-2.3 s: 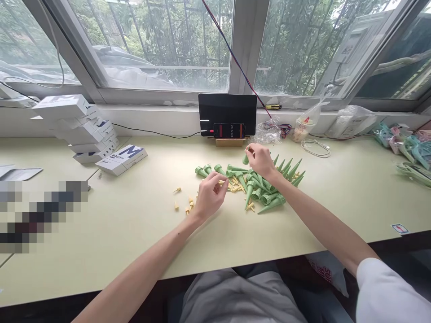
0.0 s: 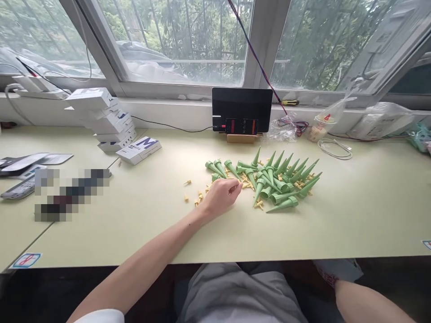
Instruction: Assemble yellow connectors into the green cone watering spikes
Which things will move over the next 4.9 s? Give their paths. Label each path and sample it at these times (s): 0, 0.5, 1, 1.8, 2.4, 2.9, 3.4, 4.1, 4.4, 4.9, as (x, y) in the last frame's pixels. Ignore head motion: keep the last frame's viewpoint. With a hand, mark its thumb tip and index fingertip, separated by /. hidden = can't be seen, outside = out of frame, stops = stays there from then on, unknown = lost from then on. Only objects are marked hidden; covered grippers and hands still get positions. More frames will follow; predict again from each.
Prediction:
left hand: (241, 185)/(230, 196) (240, 186)/(229, 196) (240, 185)/(229, 195) (235, 183)/(225, 192) (237, 183)/(227, 193) (236, 184)/(228, 194) (234, 183)/(226, 191) (229, 188)/(224, 192) stops

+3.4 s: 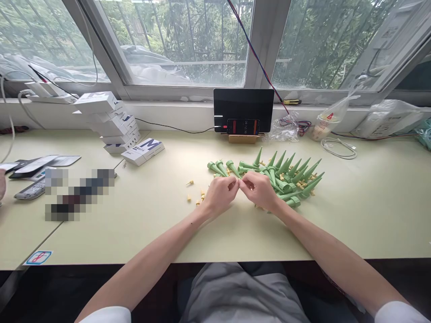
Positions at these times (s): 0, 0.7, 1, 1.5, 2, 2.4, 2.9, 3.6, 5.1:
left hand: (236, 183)/(228, 191) (230, 188)/(226, 191) (230, 189)/(227, 192) (230, 189)/(228, 192) (239, 188)/(229, 195) (241, 189)/(231, 197) (242, 190)/(232, 198) (241, 190)/(231, 198) (238, 181)/(234, 189)
right hand: (240, 182)/(247, 189) (238, 187)/(244, 194) (237, 187)/(244, 195) (238, 187)/(244, 196) (230, 162)/(235, 168) (233, 168)/(232, 169) (241, 171)/(233, 169) (242, 171)/(233, 170) (231, 161)/(225, 154)

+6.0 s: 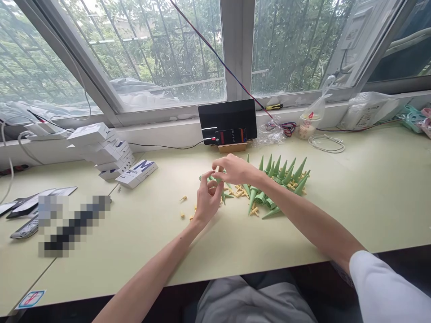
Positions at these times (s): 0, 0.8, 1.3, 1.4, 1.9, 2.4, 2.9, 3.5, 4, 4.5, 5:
green cone watering spike: (220, 187) (211, 182) (212, 185) (212, 185) (210, 190) (209, 191) (209, 191) (214, 193) (212, 195) stops
left hand: (224, 182)/(217, 175) (214, 177)/(210, 176) (212, 177)/(210, 177) (212, 177)/(211, 177) (213, 174)/(211, 181) (211, 176)/(209, 184) (212, 177)/(210, 184) (217, 179)/(216, 182) stops
right hand: (214, 174)/(214, 174) (228, 190)/(226, 196) (229, 193)/(230, 199) (229, 195)/(229, 200) (230, 195)/(231, 197) (226, 188)/(228, 191) (223, 183)/(226, 187) (229, 187)/(229, 192) (225, 190)/(227, 197) stops

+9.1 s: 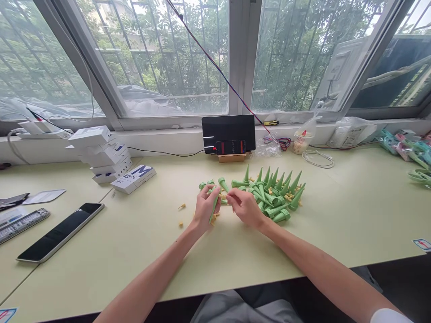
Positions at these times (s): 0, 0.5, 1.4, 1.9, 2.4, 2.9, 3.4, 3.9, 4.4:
green cone watering spike: (215, 204) (216, 203) (216, 198) (217, 198) (218, 199) (219, 194) (220, 194) stops
left hand: (221, 188)/(218, 193) (222, 188)/(219, 192) (225, 189)/(222, 191) (225, 190)/(222, 192) (225, 189)/(222, 192) (231, 193)/(227, 191) (232, 195)/(228, 190) (232, 194)/(228, 186) (230, 192)/(226, 183)

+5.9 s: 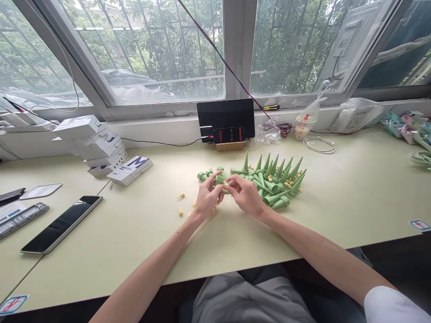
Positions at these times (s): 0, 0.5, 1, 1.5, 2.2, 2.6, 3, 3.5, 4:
green cone watering spike: (220, 179) (219, 180) (219, 180) (218, 180) (218, 180) (219, 181) (220, 182) (220, 183) (221, 193)
left hand: (224, 186)/(224, 172) (224, 187)/(224, 174) (224, 187)/(225, 175) (224, 186)/(224, 176) (224, 184)/(223, 175) (225, 183)/(225, 175) (228, 181)/(226, 176) (226, 180)/(227, 176) (225, 179)/(227, 182)
right hand: (225, 187)/(226, 185) (225, 187)/(226, 186) (225, 187)/(225, 186) (224, 188)/(224, 189) (223, 188)/(224, 192) (225, 187)/(227, 195) (227, 186)/(232, 197) stops

